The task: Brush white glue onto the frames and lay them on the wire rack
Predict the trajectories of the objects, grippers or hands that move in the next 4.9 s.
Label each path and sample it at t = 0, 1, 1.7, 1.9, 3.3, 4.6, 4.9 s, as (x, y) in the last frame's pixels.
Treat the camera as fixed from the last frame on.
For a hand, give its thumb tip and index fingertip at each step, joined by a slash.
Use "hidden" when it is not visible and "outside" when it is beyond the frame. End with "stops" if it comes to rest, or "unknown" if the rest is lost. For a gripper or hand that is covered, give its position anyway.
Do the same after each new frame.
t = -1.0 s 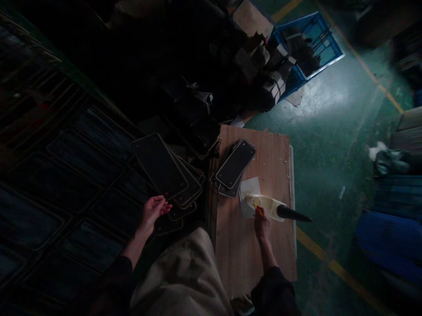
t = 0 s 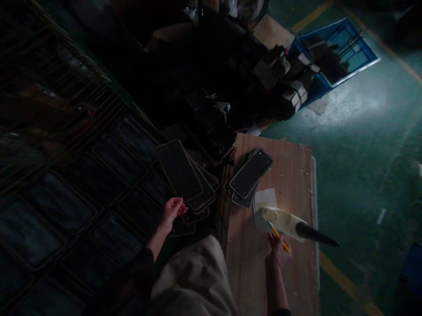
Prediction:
orange-handled glue brush: (278, 237) (196, 160) (173, 153) (173, 153) (160, 159) (174, 169) (169, 155)
black rectangular frame panel with tan rim: (179, 170) (180, 174) stops
left hand: (184, 200)/(182, 201) (175, 200)/(174, 204) (175, 204)/(176, 207) stops
right hand: (281, 235)/(281, 238) (199, 168)/(202, 163) (180, 158)/(170, 154) (178, 157)/(170, 153) (167, 162)/(157, 161) (179, 169)/(175, 168) (174, 158)/(165, 156)

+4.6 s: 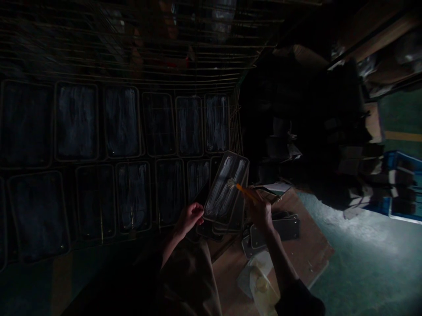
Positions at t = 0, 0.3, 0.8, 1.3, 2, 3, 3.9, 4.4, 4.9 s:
orange-handled glue brush: (243, 190) (246, 173) (237, 219) (234, 227) (244, 207) (248, 165) hidden hidden (253, 194)
black rectangular frame panel with tan rim: (226, 188) (226, 188) (227, 188) (227, 187) (227, 188) (226, 191) (136, 201) (83, 209) (89, 206)
left hand: (206, 211)/(202, 210) (206, 212)/(203, 210) (207, 213)/(204, 212) (208, 214)/(205, 213) (208, 214)/(205, 210) (208, 214)/(207, 205) (92, 249)/(103, 238) (26, 264)/(41, 246) unknown
right hand: (249, 197)/(243, 190) (249, 180)/(242, 170) (244, 225)/(236, 218) (239, 240)/(232, 232) (247, 217)/(244, 209) (250, 167)/(249, 164) unknown

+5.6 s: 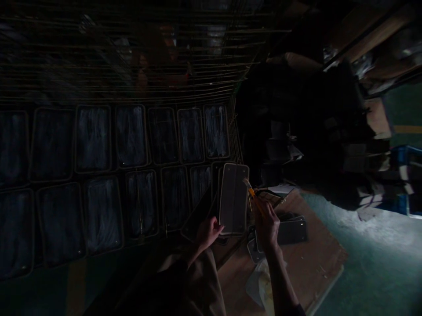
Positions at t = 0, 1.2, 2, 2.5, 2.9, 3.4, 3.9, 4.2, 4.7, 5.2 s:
orange-handled glue brush: (254, 196) (237, 241) (247, 181) (236, 219) (236, 186) (227, 234) (243, 215) (236, 207) (251, 213) (249, 216)
left hand: (223, 226)/(217, 228) (218, 224)/(213, 222) stops
right hand: (257, 207)/(254, 198) (243, 253)/(234, 242) (251, 192)/(244, 183) (243, 227)/(235, 219) (242, 196)/(232, 186) (231, 244)/(223, 236) (247, 217)/(243, 214) (241, 216)/(237, 210) (255, 217)/(251, 215) (252, 222)/(251, 216)

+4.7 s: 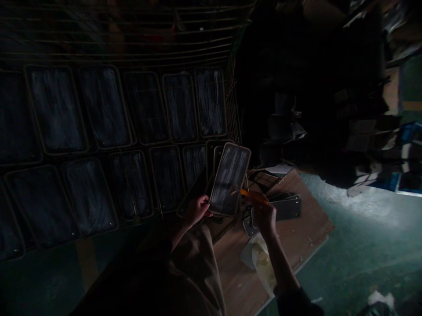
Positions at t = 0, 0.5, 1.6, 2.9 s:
orange-handled glue brush: (248, 194) (246, 197) (258, 164) (248, 182)
right hand: (253, 198)/(248, 196) (249, 203)/(248, 197) (259, 169)/(256, 162) (250, 192)/(244, 185)

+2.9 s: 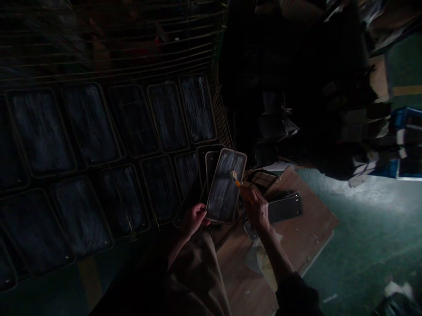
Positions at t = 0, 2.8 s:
orange-handled glue brush: (241, 186) (281, 287)
black rectangular frame panel with tan rim: (226, 185) (122, 207)
left hand: (208, 211)/(206, 210) (158, 235)/(152, 239)
right hand: (244, 196)/(238, 189) (283, 291)/(282, 285)

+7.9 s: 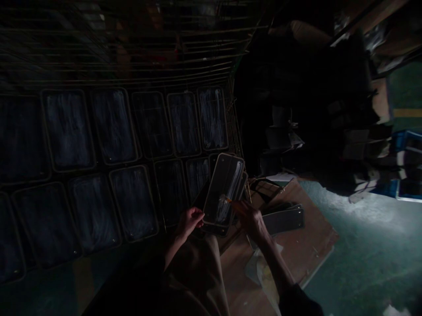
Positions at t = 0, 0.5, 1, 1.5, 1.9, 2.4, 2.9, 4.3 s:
orange-handled glue brush: (234, 205) (231, 171) (228, 178) (215, 229) (245, 179) (232, 198) (236, 208) (232, 168)
right hand: (236, 211)/(229, 205) (235, 180)/(226, 172) (234, 190)/(223, 182) (221, 235)/(212, 229) (247, 183)/(240, 178) (241, 205)/(229, 198) (242, 218)/(235, 212) (237, 178)/(227, 169)

